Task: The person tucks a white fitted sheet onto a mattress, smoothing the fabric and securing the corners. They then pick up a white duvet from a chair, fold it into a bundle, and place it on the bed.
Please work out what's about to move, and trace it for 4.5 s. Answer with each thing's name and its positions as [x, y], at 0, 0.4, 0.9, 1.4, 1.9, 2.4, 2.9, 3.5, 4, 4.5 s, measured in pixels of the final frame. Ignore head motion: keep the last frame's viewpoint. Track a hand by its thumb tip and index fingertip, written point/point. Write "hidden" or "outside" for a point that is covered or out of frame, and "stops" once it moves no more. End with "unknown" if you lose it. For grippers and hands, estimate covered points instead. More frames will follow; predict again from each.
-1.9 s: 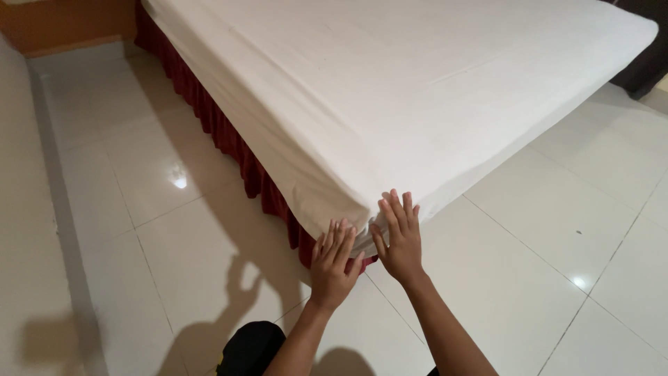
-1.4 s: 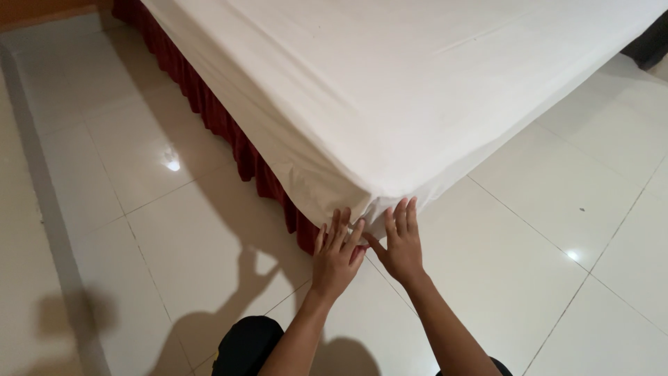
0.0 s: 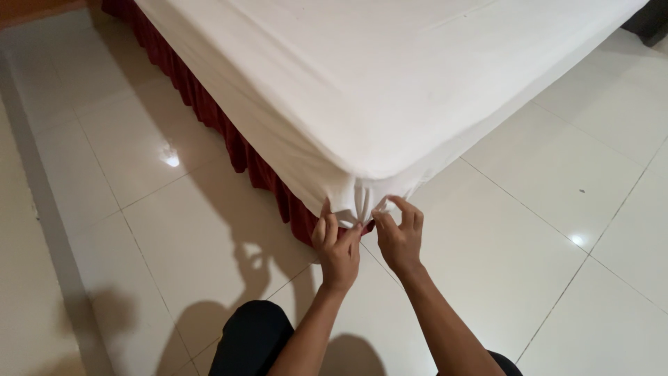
white fitted sheet: [381, 52] [378, 51] [380, 48] [386, 43] [387, 42] [386, 47] [387, 41] [379, 32] [378, 37] [372, 33]
left hand: [359, 228]/[361, 228] [353, 234]/[350, 227] [335, 224]/[333, 207] [337, 231]/[339, 215] [364, 208]/[359, 181] [381, 195]/[392, 176] [335, 167]/[342, 139] [322, 149]/[332, 141] [323, 162]/[331, 152] [329, 180]/[324, 148]
right hand: [376, 217]/[375, 213] [376, 228]/[376, 222] [362, 222]/[367, 191] [357, 229]/[364, 197] [360, 228]/[368, 197] [389, 215]/[403, 187] [361, 176]/[373, 142] [357, 175]/[351, 154] [354, 188]/[353, 161] [353, 188]/[355, 157]

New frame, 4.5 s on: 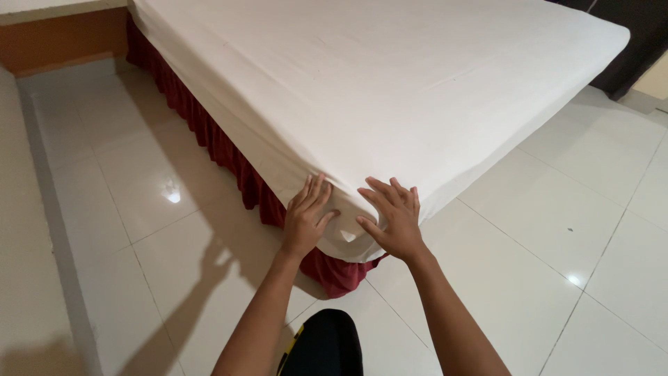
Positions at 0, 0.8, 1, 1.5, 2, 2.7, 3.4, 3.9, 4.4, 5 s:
white fitted sheet: [374, 84] [369, 88] [371, 89] [368, 90] [371, 91] [366, 86] outside stops
left hand: [335, 213]/[331, 184] [321, 214]/[327, 202] [326, 213]/[328, 199] [346, 238]/[352, 223] [341, 217]/[341, 205] [373, 199]/[364, 171] [368, 223]/[350, 182] [333, 172]/[309, 123] [337, 38]/outside outside
right hand: [358, 221]/[360, 192] [349, 238]/[359, 194] [349, 244]/[359, 194] [352, 223]/[355, 192] [356, 218]/[361, 191] [361, 185]/[368, 154] [363, 206]/[364, 178] [399, 179]/[399, 134] [499, 62]/outside outside

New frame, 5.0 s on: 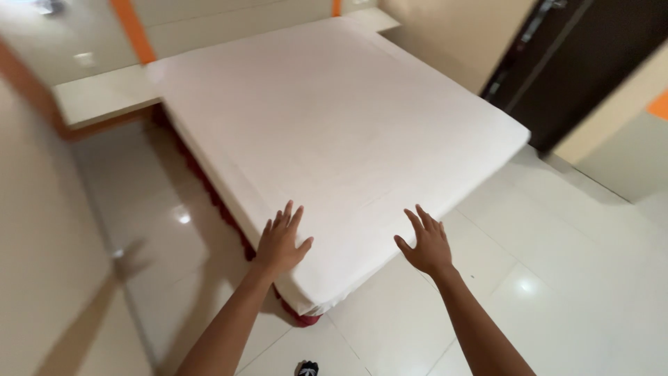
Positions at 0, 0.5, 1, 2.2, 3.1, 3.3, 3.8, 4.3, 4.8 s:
left hand: [310, 240]/[301, 206] [315, 191]/[308, 161] [298, 150]/[289, 125] [256, 190]/[215, 180] outside outside outside outside outside
right hand: [395, 238]/[406, 210] [406, 201]/[419, 176] [382, 152]/[392, 128] [286, 124]/[265, 102] outside outside outside unknown

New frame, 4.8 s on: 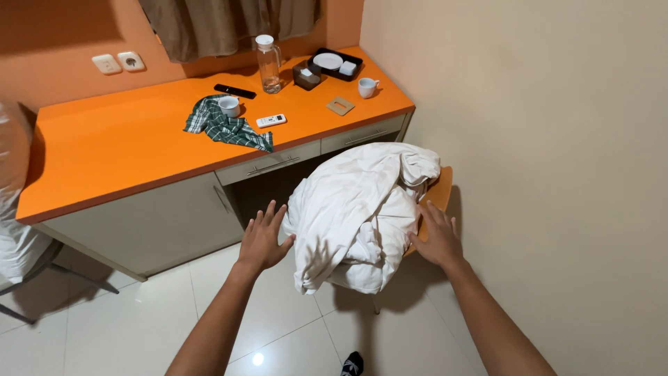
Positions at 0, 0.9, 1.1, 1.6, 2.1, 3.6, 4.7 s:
white duvet: [357, 214] [357, 214] [357, 214] [357, 214] [384, 213] [366, 204] [367, 204]
left hand: [293, 238]/[282, 205] [329, 190]/[324, 169] [336, 190]/[332, 170] [378, 205]/[363, 176] [375, 216]/[374, 195] [391, 210]/[374, 184] [386, 206]/[388, 188]
right hand: [409, 233]/[421, 204] [403, 187]/[409, 168] [401, 186]/[407, 168] [394, 196]/[394, 173] [390, 206]/[387, 183] [399, 200]/[384, 188] [392, 213]/[396, 191]

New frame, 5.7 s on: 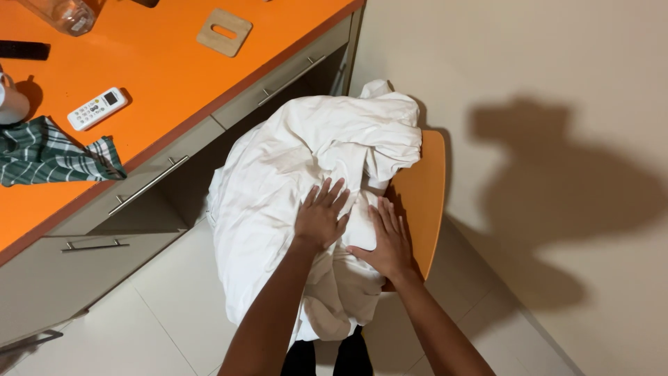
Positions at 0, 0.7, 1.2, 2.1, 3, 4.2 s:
white duvet: [311, 204] [309, 203] [310, 207] [330, 216] stops
left hand: [346, 217]/[348, 189] [341, 243]/[352, 203] [329, 243]/[344, 217] [363, 248]/[349, 216] [359, 244]/[348, 216] [359, 247]/[372, 195]
right hand: [349, 248]/[372, 204] [358, 243]/[354, 212] [358, 252]/[371, 195] [373, 254]/[362, 211] [391, 205]/[378, 171] [381, 257]/[378, 223]

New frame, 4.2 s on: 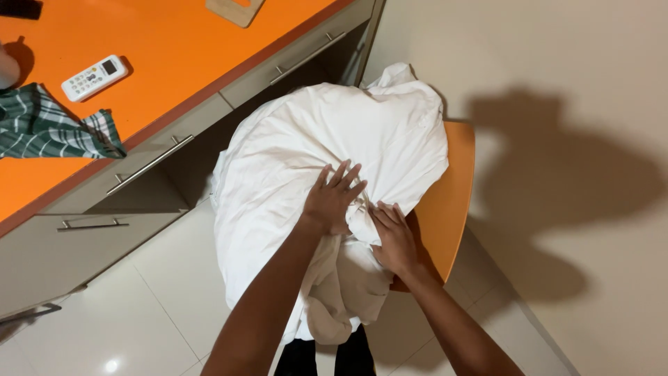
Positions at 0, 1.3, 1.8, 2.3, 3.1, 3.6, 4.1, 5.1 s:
white duvet: [322, 198] [320, 196] [314, 200] [314, 194] [314, 191] [303, 195] [249, 223] outside
left hand: [349, 232]/[365, 179] [343, 233]/[333, 181] [335, 233]/[326, 197] [335, 226]/[327, 185] [327, 219]/[320, 187] [322, 227]/[318, 186] [291, 247]/[290, 192] outside
right hand: [372, 244]/[370, 209] [356, 232]/[355, 192] [341, 232]/[331, 179] [346, 225]/[332, 186] [342, 215]/[331, 184] [347, 221]/[338, 184] [337, 239]/[325, 188] outside

